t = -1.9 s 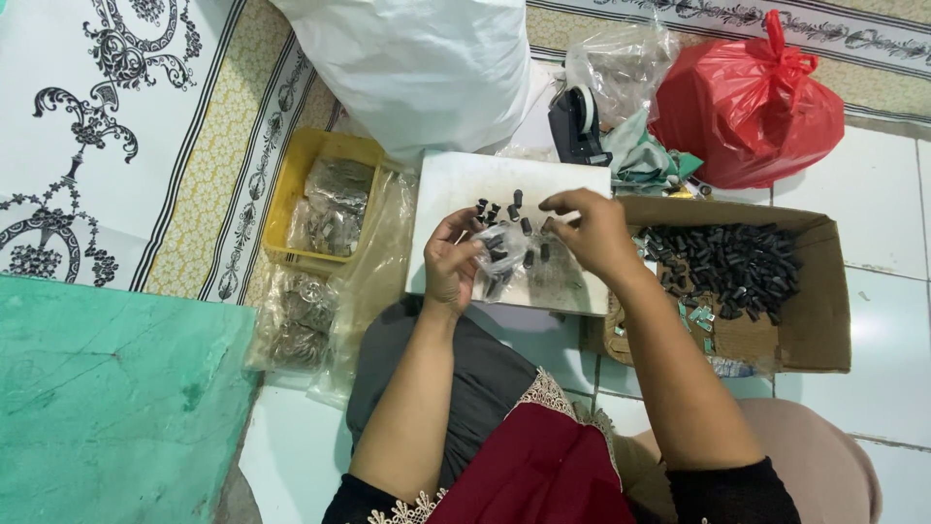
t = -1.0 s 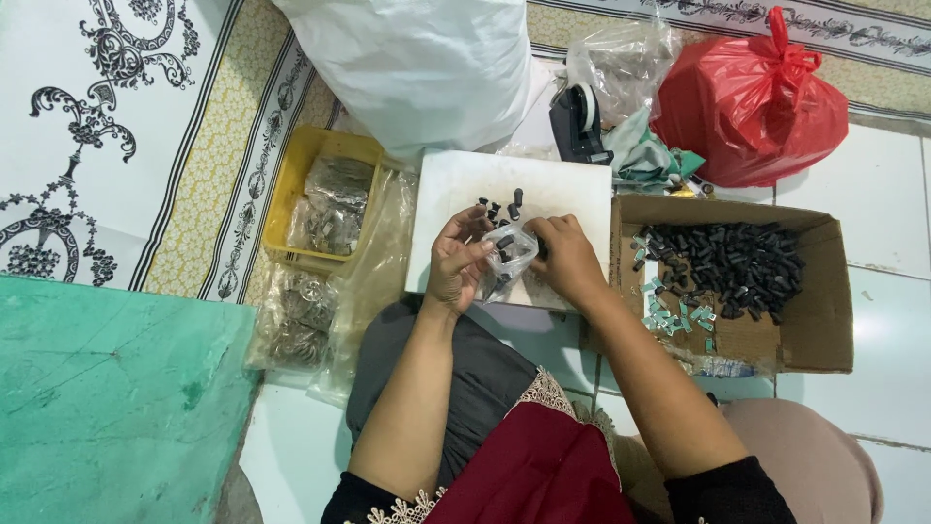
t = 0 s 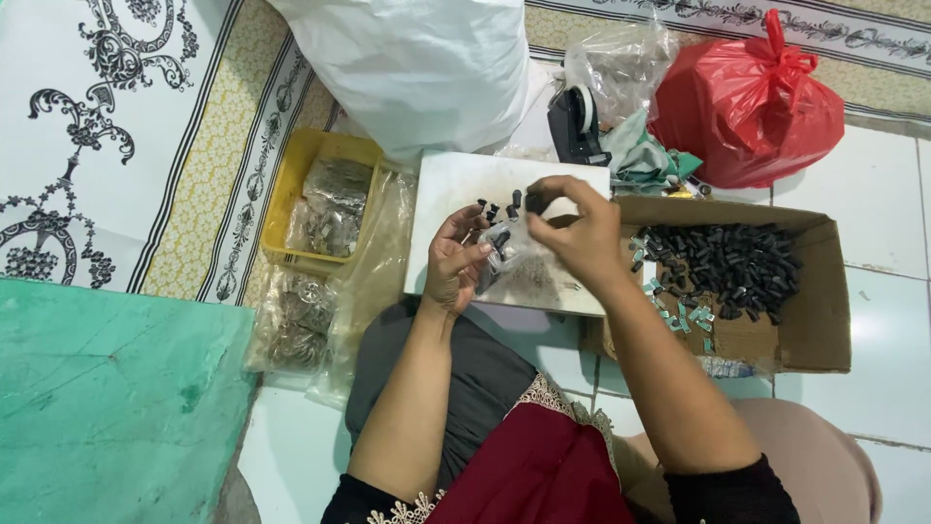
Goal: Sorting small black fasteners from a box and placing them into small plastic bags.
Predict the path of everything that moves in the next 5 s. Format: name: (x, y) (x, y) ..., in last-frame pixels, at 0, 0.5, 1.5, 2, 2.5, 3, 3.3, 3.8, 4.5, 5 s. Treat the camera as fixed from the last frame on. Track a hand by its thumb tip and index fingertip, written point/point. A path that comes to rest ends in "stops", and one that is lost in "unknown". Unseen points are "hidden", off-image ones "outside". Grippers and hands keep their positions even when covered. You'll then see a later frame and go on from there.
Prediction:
small clear plastic bag: (503, 250) (503, 251) (476, 242) (496, 248) (490, 247) (464, 251) (461, 246) (479, 243) (483, 241) (490, 238)
small bunch of black fasteners: (534, 205) (511, 215) hidden hidden hidden hidden hidden hidden hidden hidden
small bunch of black fasteners: (499, 208) (499, 208) (491, 209) (525, 201) (500, 221) hidden hidden hidden hidden hidden
left hand: (493, 247)/(479, 209) (489, 245)/(473, 207) (460, 233)/(439, 213) (484, 238)/(470, 209) (479, 231)/(466, 206) (442, 233)/(428, 205) (436, 230)/(422, 208) (453, 231)/(438, 204) (459, 232)/(443, 204) (472, 236)/(454, 203)
right hand: (525, 213)/(536, 187) (516, 234)/(511, 210) (487, 227)/(481, 224) (523, 212)/(526, 191) (505, 232)/(496, 214) (512, 213)/(505, 196) (492, 238)/(470, 226) (508, 224)/(502, 208) (508, 199)/(505, 182) (522, 252)/(512, 236)

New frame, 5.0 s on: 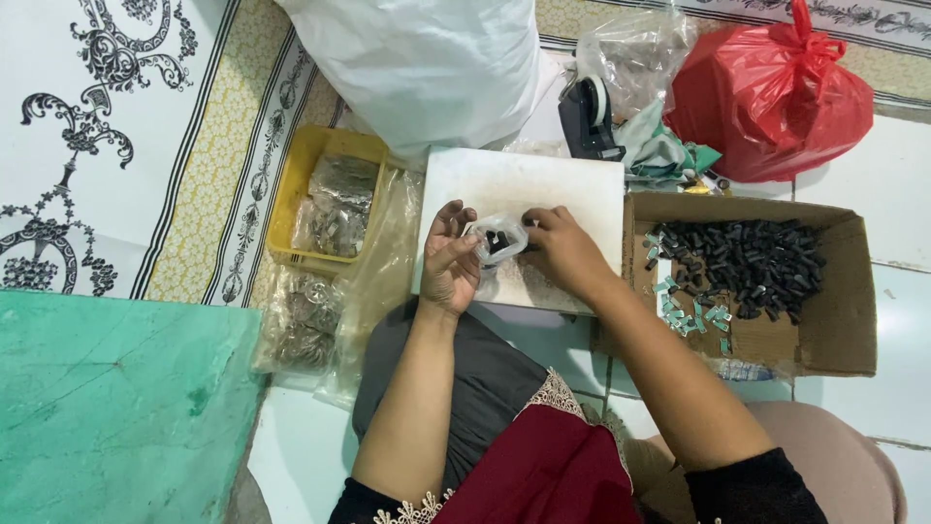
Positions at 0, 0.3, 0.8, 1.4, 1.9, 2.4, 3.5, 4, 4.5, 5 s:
small clear plastic bag: (496, 242) (500, 244) (504, 246) (502, 245) (505, 246) (511, 261) (587, 304) (574, 297) (568, 266) (551, 232)
left hand: (477, 239)/(458, 206) (481, 241)/(463, 205) (485, 242)/(470, 206) (480, 240)/(463, 205) (481, 242)/(466, 206) (506, 259)/(493, 239) (550, 266)/(542, 265) (588, 263)/(597, 243) (553, 232)/(547, 227) (531, 180)/(525, 161)
right hand: (529, 254)/(519, 237) (532, 261)/(527, 246) (541, 220)/(543, 201) (541, 211)/(539, 196) (538, 224)/(549, 207) (522, 237)/(519, 222) (611, 263)/(623, 247) (590, 285)/(596, 269) (582, 234)/(580, 227) (569, 177)/(574, 164)

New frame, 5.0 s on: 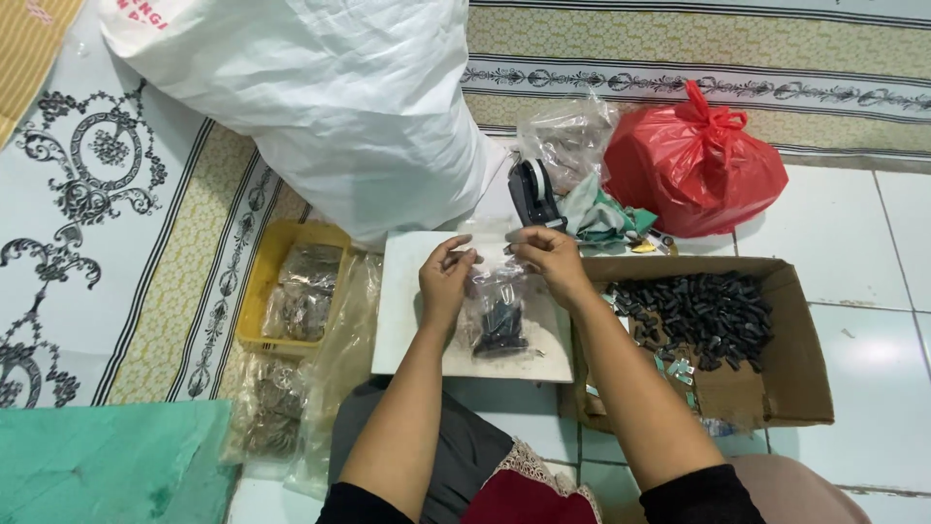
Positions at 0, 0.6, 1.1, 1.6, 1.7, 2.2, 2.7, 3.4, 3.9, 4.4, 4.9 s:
small clear plastic bag: (499, 298) (493, 305) (494, 303) (499, 314) (499, 316) (488, 315) (501, 312) stops
piece of clear tape: hidden hidden hidden hidden hidden hidden hidden (559, 202) (563, 206) (568, 223) (579, 210)
left hand: (473, 252)/(467, 236) (449, 253)/(470, 251) (477, 274)/(465, 244) (461, 285)/(476, 275) (463, 283)/(478, 279) (485, 293)/(483, 278) stops
right hand: (510, 247)/(513, 234) (511, 247)/(509, 246) (502, 271)/(510, 241) (521, 283)/(509, 275) (530, 283)/(508, 275) (494, 305)/(493, 281) (503, 290)/(503, 292) (560, 211)/(566, 208) (559, 206)/(580, 204) (562, 226)/(582, 222) (584, 206)/(587, 205)

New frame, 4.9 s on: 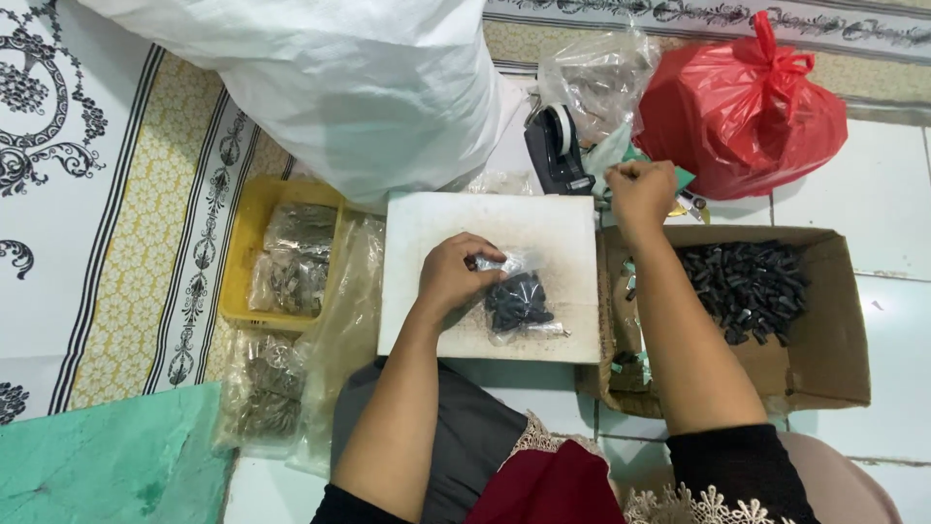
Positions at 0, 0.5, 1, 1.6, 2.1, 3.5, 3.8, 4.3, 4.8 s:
small clear plastic bag: (518, 297) (515, 295) (513, 295) (517, 291) (517, 257) (277, 270) (280, 285) stops
piece of clear tape: (605, 178) (511, 271) (512, 271) hidden hidden hidden hidden hidden hidden
left hand: (505, 279)/(502, 256) (508, 275)/(503, 251) (506, 277)/(505, 251) (508, 273)/(504, 258) (458, 236)/(450, 214) (242, 255)/(183, 272) (374, 240)/(337, 220) (573, 327)/(585, 313) (643, 352)/(646, 342)
right hand: (611, 173)/(615, 172) (508, 276)/(512, 275) (517, 276)/(526, 270) (507, 320)/(547, 267) (523, 286)/(527, 255) (321, 260)/(318, 232) (506, 251)/(505, 232) (714, 315)/(716, 302) (686, 331)/(684, 312)

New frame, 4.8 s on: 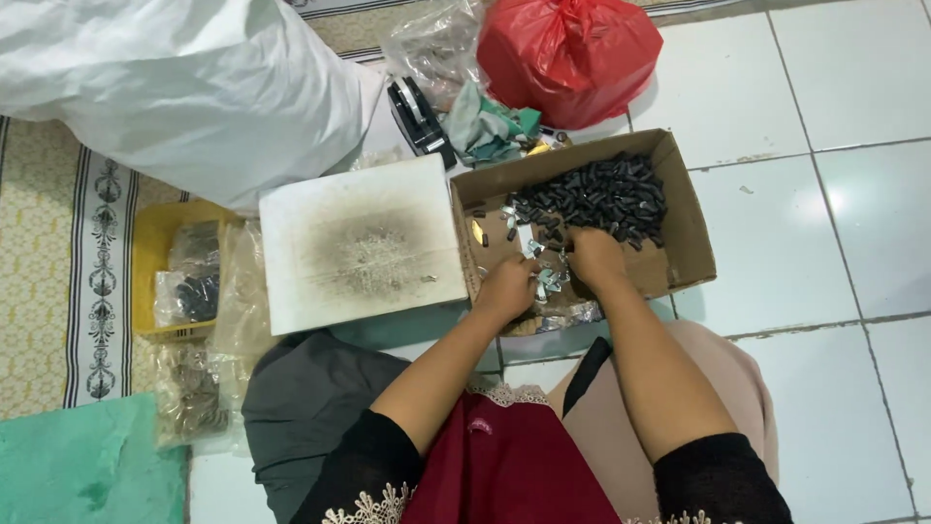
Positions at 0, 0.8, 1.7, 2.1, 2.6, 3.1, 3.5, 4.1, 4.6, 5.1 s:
small black fastener: hidden (484, 270) (465, 284) (462, 289) (463, 295) (444, 277) (401, 267) (312, 252) (310, 260) (309, 260)
left hand: (533, 281)/(536, 272) (489, 279)/(478, 265) (465, 307)/(450, 280) (462, 302)/(446, 278) (463, 308)/(451, 283) (446, 295)/(432, 270) (402, 278)/(382, 255) (264, 264)/(236, 247) (266, 261)/(241, 245) (441, 277)/(441, 261)
right hand: (573, 253)/(571, 237) (489, 268)/(493, 267) (467, 287)/(472, 277) (467, 291)/(470, 282) (468, 298)/(467, 293) (447, 283)/(450, 278) (401, 272)/(403, 268) (307, 255)/(308, 245) (312, 270)/(310, 245) (559, 223)/(557, 210)

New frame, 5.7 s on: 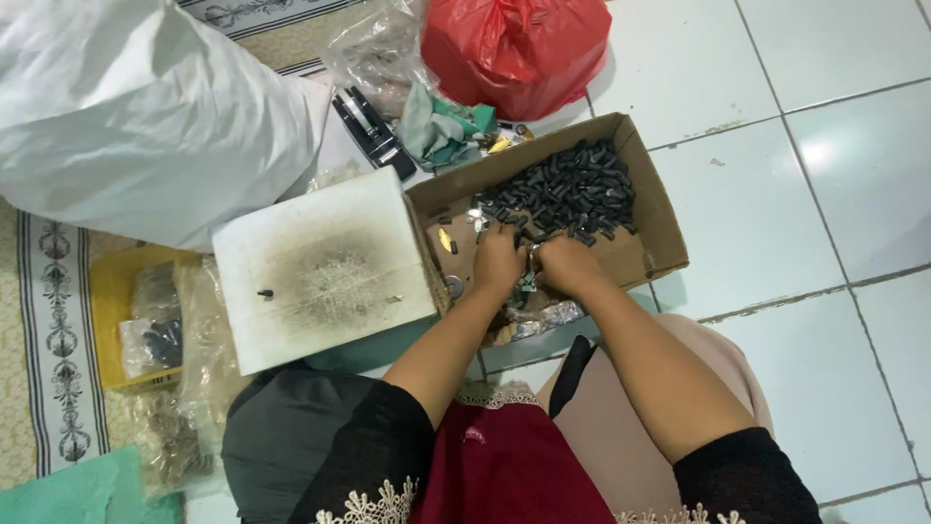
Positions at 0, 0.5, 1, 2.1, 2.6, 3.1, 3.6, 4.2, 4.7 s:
small black fastener: hidden hidden (506, 244) (328, 292) (290, 288) (211, 282) (213, 294) stops
left hand: (521, 248)/(513, 235) (515, 250)/(511, 244) (470, 284)/(455, 257) (369, 292)/(348, 273) (327, 285)/(305, 272) (193, 287)/(182, 276) (201, 281)/(203, 267) (201, 276)/(202, 262) (181, 286)/(156, 281)
right hand: (541, 276)/(546, 267) (547, 261)/(543, 257) (510, 247)/(513, 235) (355, 283)/(357, 279) (329, 284)/(328, 272) (247, 269)/(251, 258) (245, 280)/(246, 272) (250, 280)/(246, 272) (355, 245)/(342, 235)

